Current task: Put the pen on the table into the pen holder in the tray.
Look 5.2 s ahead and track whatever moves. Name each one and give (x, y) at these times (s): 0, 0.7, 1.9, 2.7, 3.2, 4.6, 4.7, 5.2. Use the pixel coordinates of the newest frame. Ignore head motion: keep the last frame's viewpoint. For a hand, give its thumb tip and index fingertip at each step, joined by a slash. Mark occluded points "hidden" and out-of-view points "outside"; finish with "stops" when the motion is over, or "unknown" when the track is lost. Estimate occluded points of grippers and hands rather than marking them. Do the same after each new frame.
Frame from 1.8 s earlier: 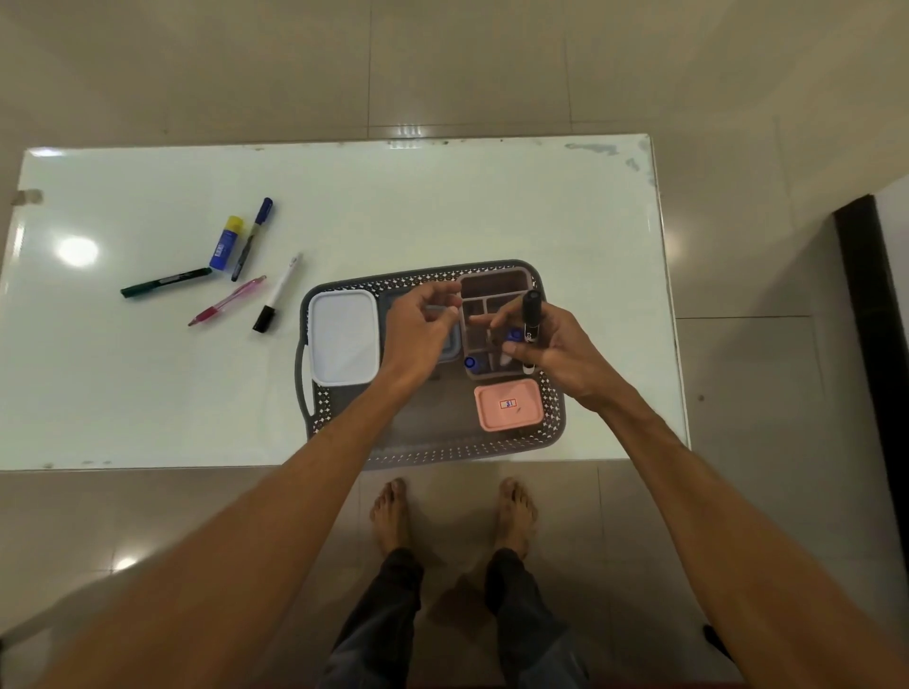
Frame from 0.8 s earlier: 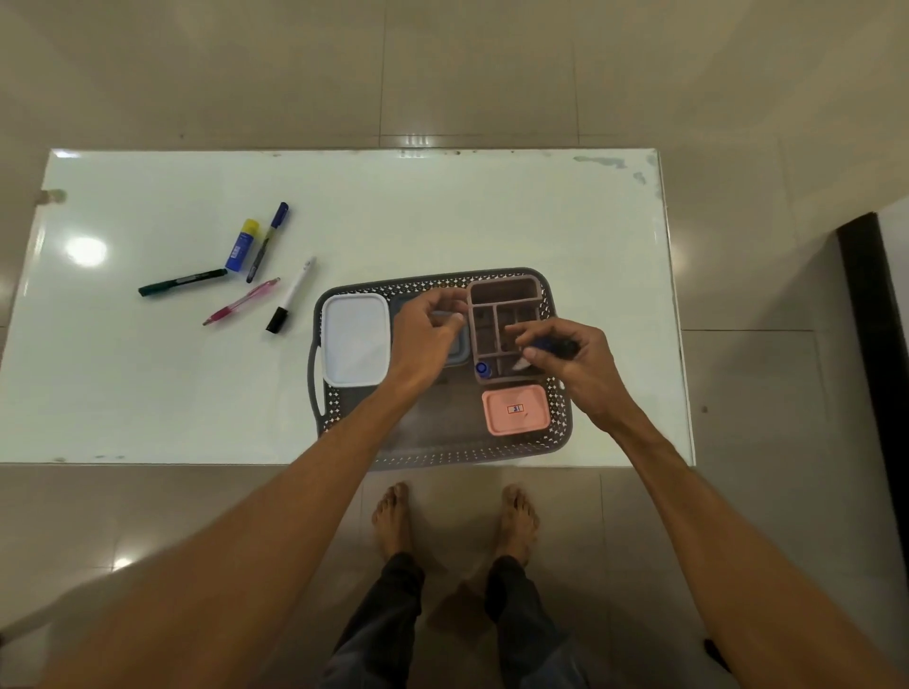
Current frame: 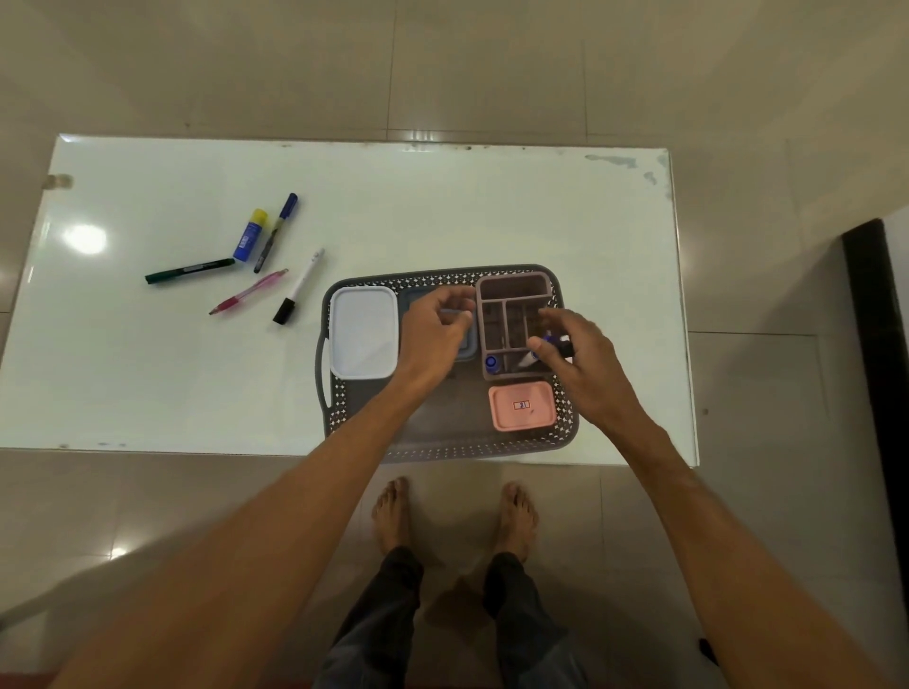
white marker with blue cap: (538, 351) (533, 357) (490, 351) stops
black-capped marker: (560, 351) hidden (512, 369) stops
white marker with black cap: (298, 287) (298, 287) (298, 287) (287, 297) (280, 256) (553, 353) (547, 362) (531, 364)
left hand: (466, 316)/(475, 294) (467, 315)/(476, 294) (432, 305)/(440, 284) (238, 303)/(243, 287) (227, 307)/(232, 290) (450, 347)/(454, 328) (450, 349)/(454, 330) (429, 346)/(432, 325)
right hand: (534, 342)/(539, 316) (532, 368)/(533, 349) (483, 316)/(493, 304) (299, 293)/(281, 281) (294, 257)/(278, 249) (544, 367)/(545, 349) (538, 374)/(538, 359) (508, 390)/(521, 355)

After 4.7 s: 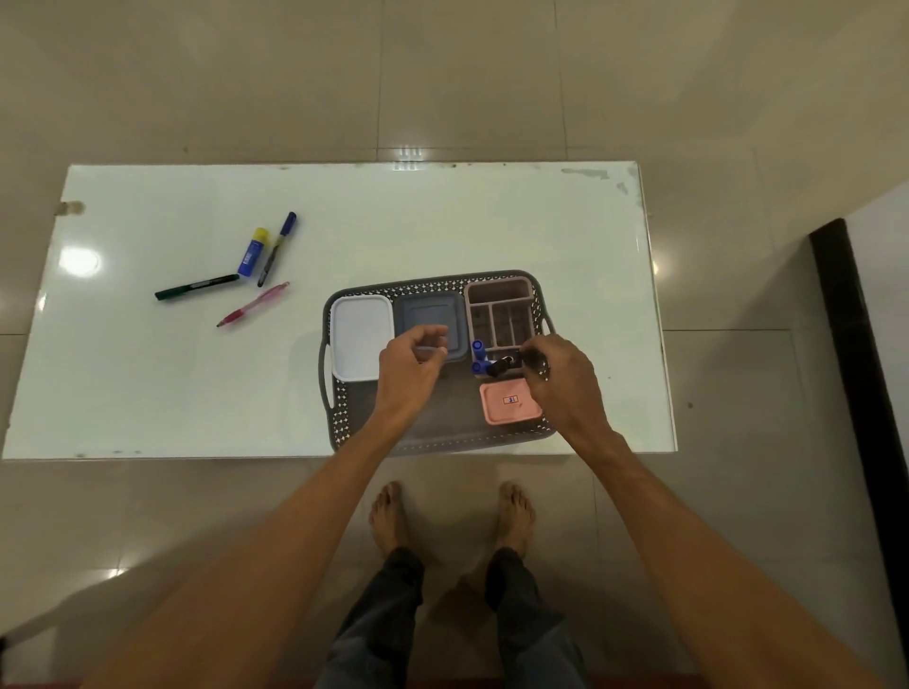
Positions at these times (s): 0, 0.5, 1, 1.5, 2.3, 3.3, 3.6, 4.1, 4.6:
blue glue stick with yellow cap: (253, 251) (253, 251) (253, 251) (253, 251) (251, 249) (538, 276) (554, 315) (525, 323) (523, 320)
left hand: (442, 349)/(445, 332) (423, 346)/(425, 327) (325, 337)/(328, 316) (220, 321)/(223, 302) (198, 286)/(203, 272) (408, 303)/(415, 284) (464, 308)/(472, 292) (461, 296)/(465, 283) (430, 304)/(435, 288)
right hand: (524, 370)/(523, 356) (496, 385)/(507, 352) (372, 317)/(370, 302) (254, 293)/(253, 287) (242, 255)/(259, 229) (530, 287)/(545, 278) (549, 327)/(555, 314) (531, 331)/(524, 321) (526, 325)/(524, 299)

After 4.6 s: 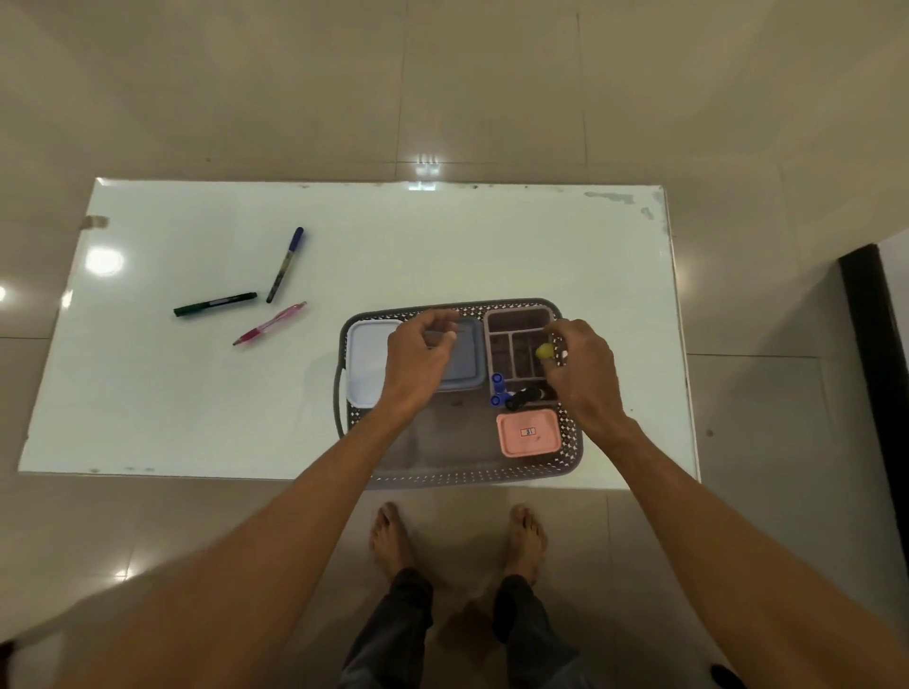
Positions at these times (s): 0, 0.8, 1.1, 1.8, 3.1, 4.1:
blue-capped pen: (286, 264) (286, 264) (286, 264) (253, 254) (248, 221) (570, 339)
dark green pen: (214, 303) (214, 303) (214, 303) (214, 303) (216, 287) (518, 317)
left hand: (451, 335)/(456, 318) (231, 331)/(240, 314) (205, 327)/(211, 313) (185, 327)/(192, 314) (216, 293)/(213, 284) (532, 332)/(531, 318)
right hand: (548, 358)/(546, 331) (282, 306)/(281, 295) (273, 292)/(268, 281) (265, 270)/(264, 248) (264, 244)/(251, 233) (558, 351)/(560, 340)

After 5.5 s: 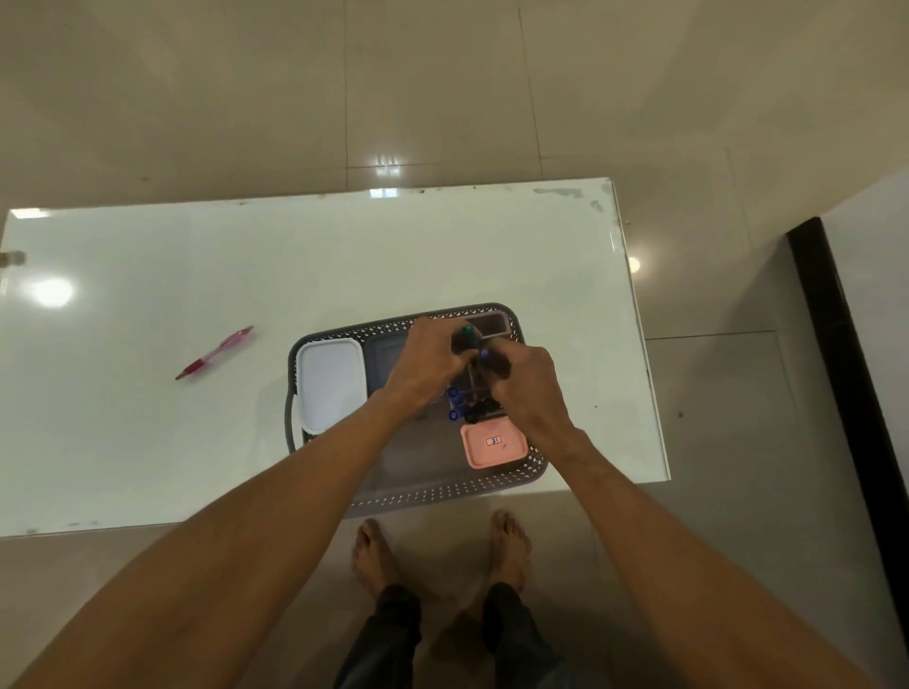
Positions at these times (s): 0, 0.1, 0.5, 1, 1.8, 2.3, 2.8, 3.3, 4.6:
blue-capped pen: (486, 357) (484, 368) hidden hidden hidden hidden hidden (474, 380) (474, 380)
pink pen: (214, 352) (214, 352) (214, 352) (214, 352) (204, 356) (215, 351) (315, 292) (514, 301) (446, 335)
left hand: (478, 355)/(479, 341) (477, 357)/(479, 338) (465, 363)/(466, 336) (375, 355)/(367, 331) (160, 388)/(164, 381) (155, 382)/(161, 374) (228, 323)/(234, 311) (414, 323)/(421, 316) (410, 330)/(414, 322)
right hand: (485, 369)/(475, 348) (486, 372)/(474, 355) (502, 378)/(488, 370) (420, 333)/(408, 323) (215, 355)/(198, 343) (226, 339)/(219, 339) (322, 295)/(315, 286) (520, 297)/(518, 289) (492, 327)/(484, 310)

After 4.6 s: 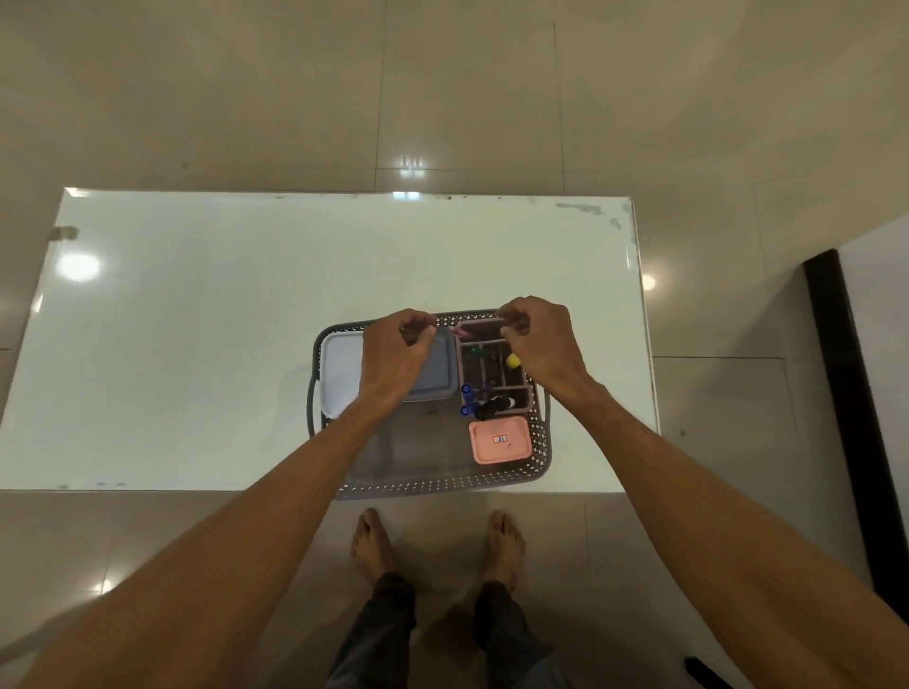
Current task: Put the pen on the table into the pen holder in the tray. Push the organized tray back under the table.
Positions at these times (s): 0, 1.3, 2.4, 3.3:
gray perforated plastic tray: (430, 403) (427, 407) (548, 469) (600, 610)
left hand: (430, 328)/(435, 321) (325, 422)/(318, 402) (410, 538)/(423, 495) (499, 676)/(502, 649)
right hand: (507, 332)/(501, 315) (521, 407)/(539, 391) (692, 512)/(698, 480) (735, 650)/(732, 624)

